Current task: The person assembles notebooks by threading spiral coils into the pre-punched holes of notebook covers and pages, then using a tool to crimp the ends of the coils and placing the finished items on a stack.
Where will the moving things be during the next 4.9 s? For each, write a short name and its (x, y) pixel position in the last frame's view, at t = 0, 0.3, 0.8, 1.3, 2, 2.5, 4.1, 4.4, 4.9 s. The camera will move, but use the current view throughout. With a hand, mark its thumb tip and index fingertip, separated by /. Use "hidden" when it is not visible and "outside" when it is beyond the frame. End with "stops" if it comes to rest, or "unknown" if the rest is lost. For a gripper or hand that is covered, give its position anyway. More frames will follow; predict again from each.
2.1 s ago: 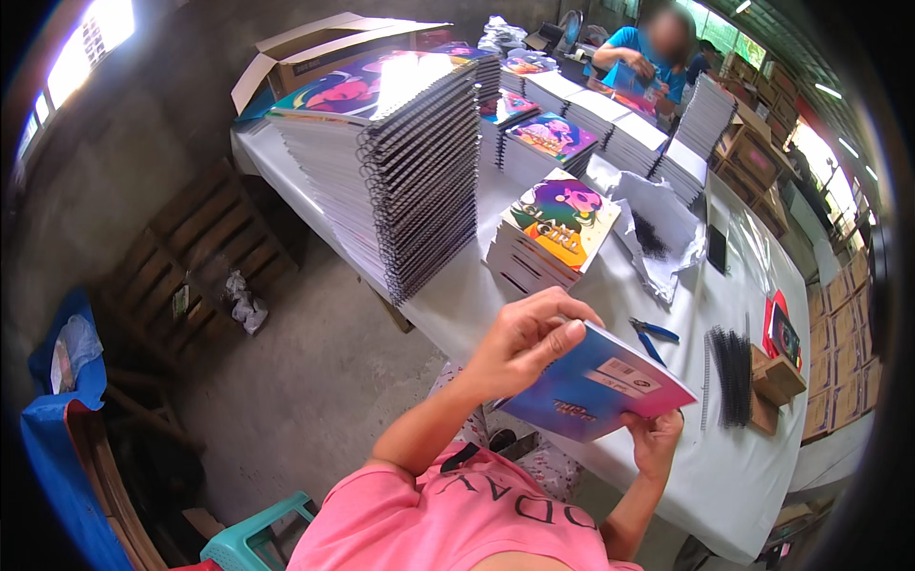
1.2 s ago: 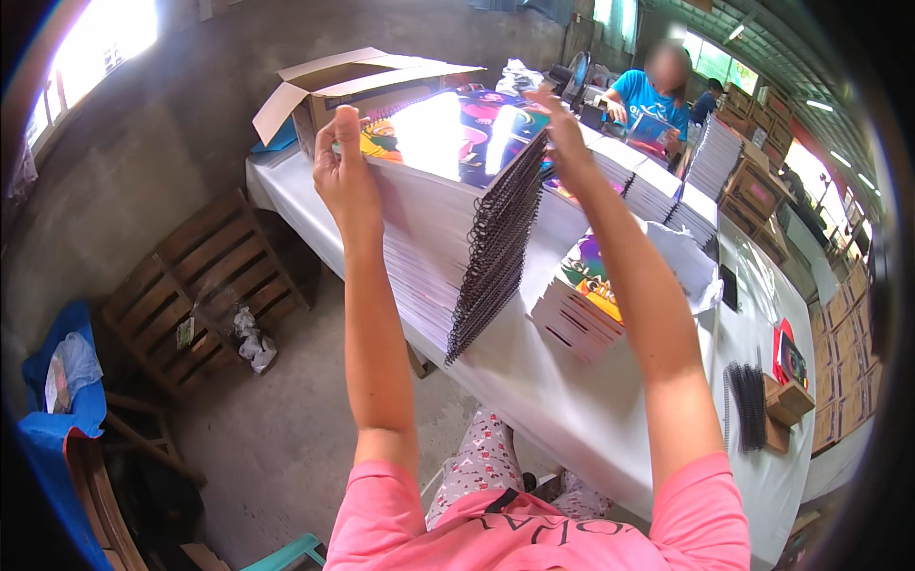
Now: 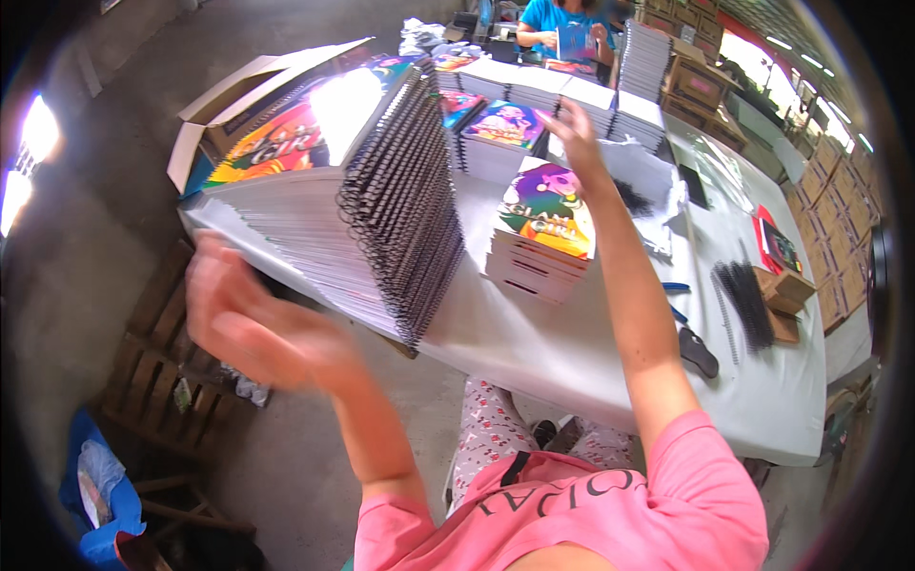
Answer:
Glam Girl notebook: (549, 208) (544, 206) (562, 204) (639, 204) (615, 345) (617, 350) (642, 345) (644, 346) (639, 355)
black spiral coil: (725, 317) (725, 317) (725, 317) (725, 317) (725, 317) (725, 317) (709, 372) (697, 385) (705, 396)
left hand: (217, 331)/(211, 263) (503, 216)/(466, 208) (542, 237)/(507, 220) (574, 263)/(514, 216) (576, 354)/(564, 313) (611, 349)/(586, 306) (669, 371)/(671, 343) (652, 353)/(648, 329) (644, 364)/(652, 331)
right hand: (544, 116)/(558, 97) (586, 214)/(580, 216) (594, 213)/(584, 219) (652, 245)/(651, 229) (633, 365)/(635, 344) (620, 374)/(626, 367) (684, 373)/(685, 355) (688, 364)/(695, 347) (686, 378)/(691, 362)

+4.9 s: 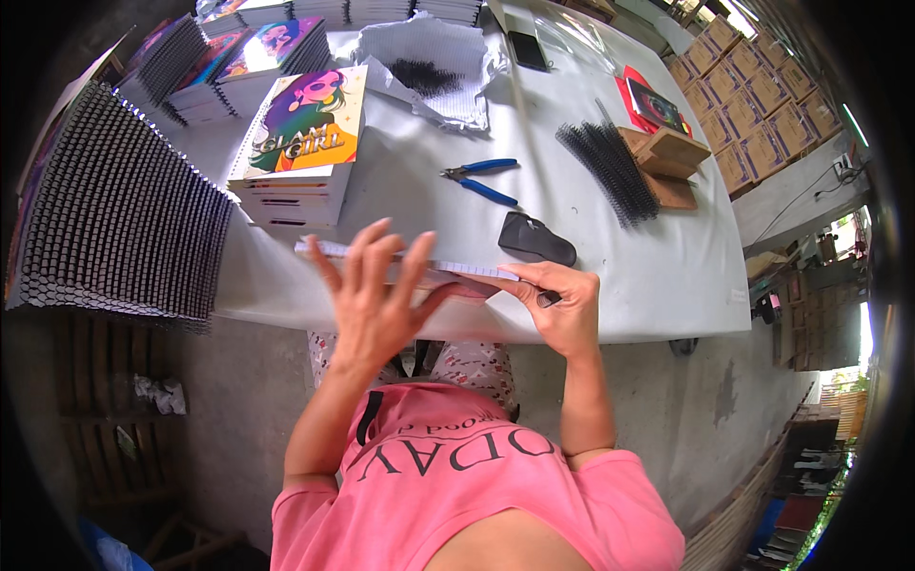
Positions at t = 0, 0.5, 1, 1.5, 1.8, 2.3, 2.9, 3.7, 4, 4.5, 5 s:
Glam Girl notebook: (410, 273) (407, 256) (406, 256) (405, 257) (403, 258) (396, 255) (394, 261) (444, 276) (442, 276) (448, 278) (405, 310)
black rubber pad tool: (536, 240) (536, 240) (536, 240) (536, 240) (533, 233) (521, 285) (489, 288) (491, 227) (407, 244) (384, 227) (513, 249)
black spiral coil: (548, 298) (558, 259) (538, 277) (542, 301) (548, 305) (548, 311) (520, 319) (500, 276) (464, 260) (459, 262) (356, 338)
left hand: (442, 275)/(430, 235) (482, 276)/(471, 251) (491, 271)/(468, 252) (486, 285)/(461, 255) (491, 292)/(460, 269) (489, 294)/(451, 276) (431, 270)/(381, 233) (446, 262)/(385, 218) (439, 259)/(361, 206) (428, 262)/(356, 220) (244, 213)/(299, 213)
right hand: (510, 281)/(509, 261) (535, 263)/(527, 245) (529, 283)/(522, 259) (540, 271)/(523, 258) (559, 255)/(545, 231) (538, 288)/(536, 277) (510, 252)/(502, 245) (481, 231)/(464, 208) (467, 230)/(441, 217) (466, 227)/(433, 203) (466, 273)/(452, 244)

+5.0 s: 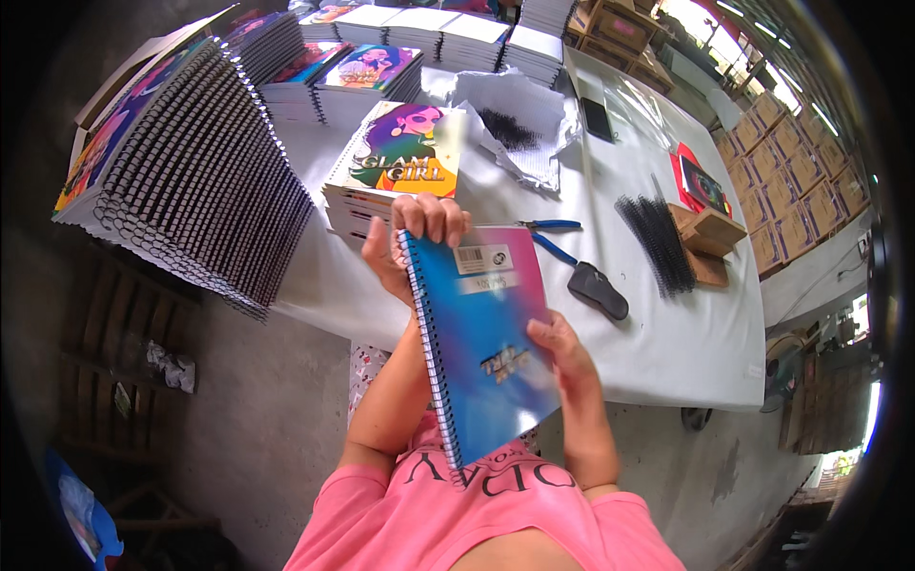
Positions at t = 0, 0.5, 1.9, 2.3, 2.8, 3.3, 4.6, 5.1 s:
Glam Girl notebook: (483, 340) (521, 305) (343, 172) (56, 145) (116, 121) (114, 121) (126, 104) (126, 104)
Glam Girl notebook: (399, 150) (399, 150) (399, 150) (399, 150) (399, 150) (399, 150) (476, 182) (471, 287)
black spiral coil: (430, 357) (452, 306) (255, 196) (213, 141) (193, 88) (189, 89) hidden hidden
left hand: (364, 218)/(413, 233) (428, 223)/(442, 228) (424, 302)/(430, 243) unknown
right hand: (535, 318)/(525, 291) (552, 303)/(553, 288) (550, 174)/(522, 76) unknown

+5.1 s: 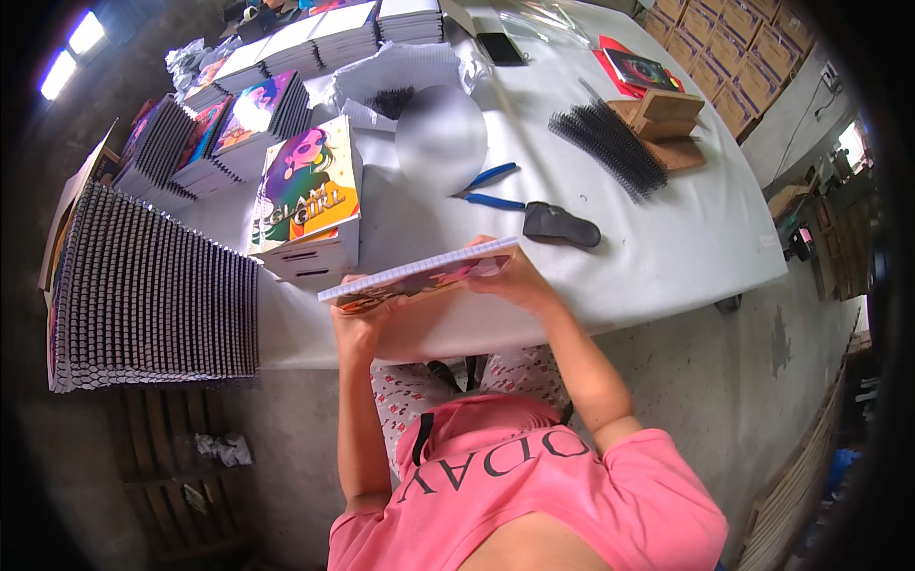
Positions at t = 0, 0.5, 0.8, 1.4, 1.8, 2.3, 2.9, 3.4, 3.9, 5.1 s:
Glam Girl notebook: (423, 278) (408, 272) (410, 273) (409, 274) (413, 277) (407, 281) (403, 283) (403, 279) (401, 277) (385, 283)
black rubber pad tool: (560, 226) (560, 226) (560, 226) (560, 226) (560, 226) (560, 226) (550, 222) (523, 277) (507, 251) (491, 282)
black spiral coil: hidden hidden hidden hidden (540, 254) (545, 264) (554, 297) (574, 310) (575, 288) (543, 293)
left hand: (403, 302)/(375, 283) (458, 268)/(452, 240) (466, 272)/(463, 240) (474, 279)/(464, 253) (489, 275)/(459, 262) (480, 280)/(460, 246) (488, 296)/(457, 279) (490, 292)/(450, 289) (488, 291)/(459, 285) (489, 293)/(434, 235)
right hand: (462, 287)/(463, 268) (526, 253)/(512, 198) (592, 153)/(593, 133) (583, 145)/(552, 110) (531, 252)/(515, 246) (536, 276)/(522, 227) (582, 236)/(563, 215) (546, 262)/(531, 259) (535, 260)/(526, 258) (504, 256)/(486, 252)

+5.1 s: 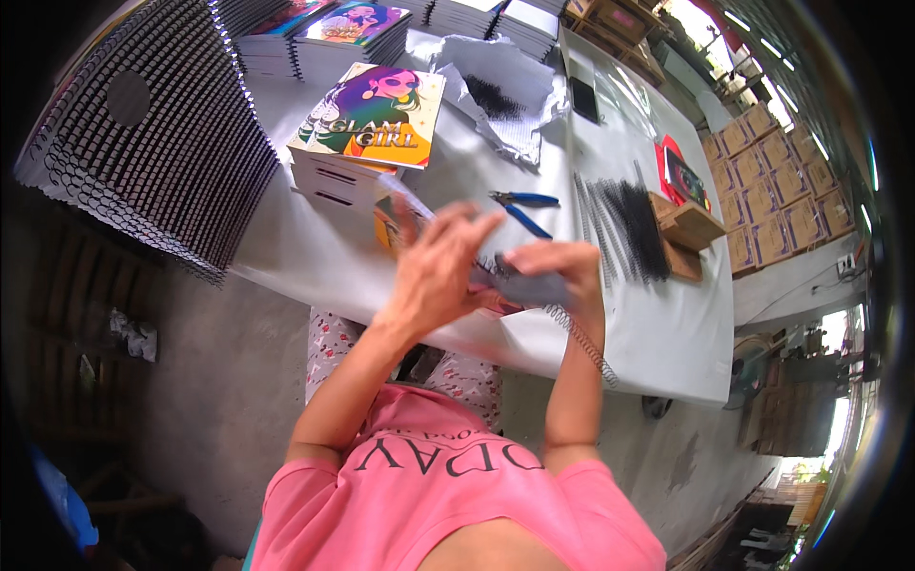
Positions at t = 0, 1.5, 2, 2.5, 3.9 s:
Glam Girl notebook: (429, 241) (433, 277) (419, 298) (477, 286) (538, 95)
black rubber pad tool: (532, 287) (430, 244) (508, 247) hidden (513, 249)
black spiral coil: (560, 317) (452, 288) (412, 310) (405, 280) (387, 108)
left hand: (508, 296)/(494, 222) (441, 286)/(399, 203) (337, 264)/(365, 217) (409, 165)/(431, 167) (131, 354)/(114, 233)
right hand: (533, 271)/(527, 259) (460, 247)/(438, 217) (514, 260)/(498, 234) (519, 263)/(512, 247) (569, 178)/(605, 121)

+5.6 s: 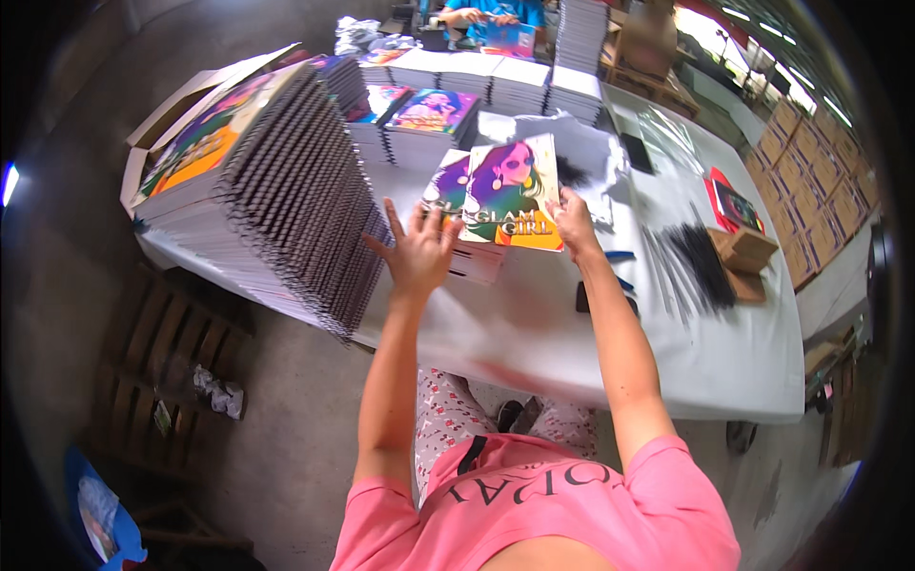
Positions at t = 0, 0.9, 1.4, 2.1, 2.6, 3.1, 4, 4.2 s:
Glam Girl notebook: (512, 193) (546, 325) (533, 330) (536, 325) (559, 331) (549, 323) (561, 316) (562, 310)
black spiral coil: hidden (666, 268) (636, 328) (632, 343) (640, 351) (611, 349) (647, 329) (646, 330)
left hand: (460, 225)/(431, 209) (560, 327)/(563, 316) (578, 350)/(555, 344) (598, 345)/(575, 328) (523, 322)/(482, 284) (527, 333)/(483, 289) (594, 340)/(606, 321) (599, 337)/(605, 320)
right hand: (543, 202)/(545, 196) (661, 252)/(659, 224) (639, 339)/(632, 320) (623, 353)/(625, 330) (613, 347)/(613, 325) (616, 345)/(608, 315) (634, 332)/(632, 319) (634, 337)/(630, 324)

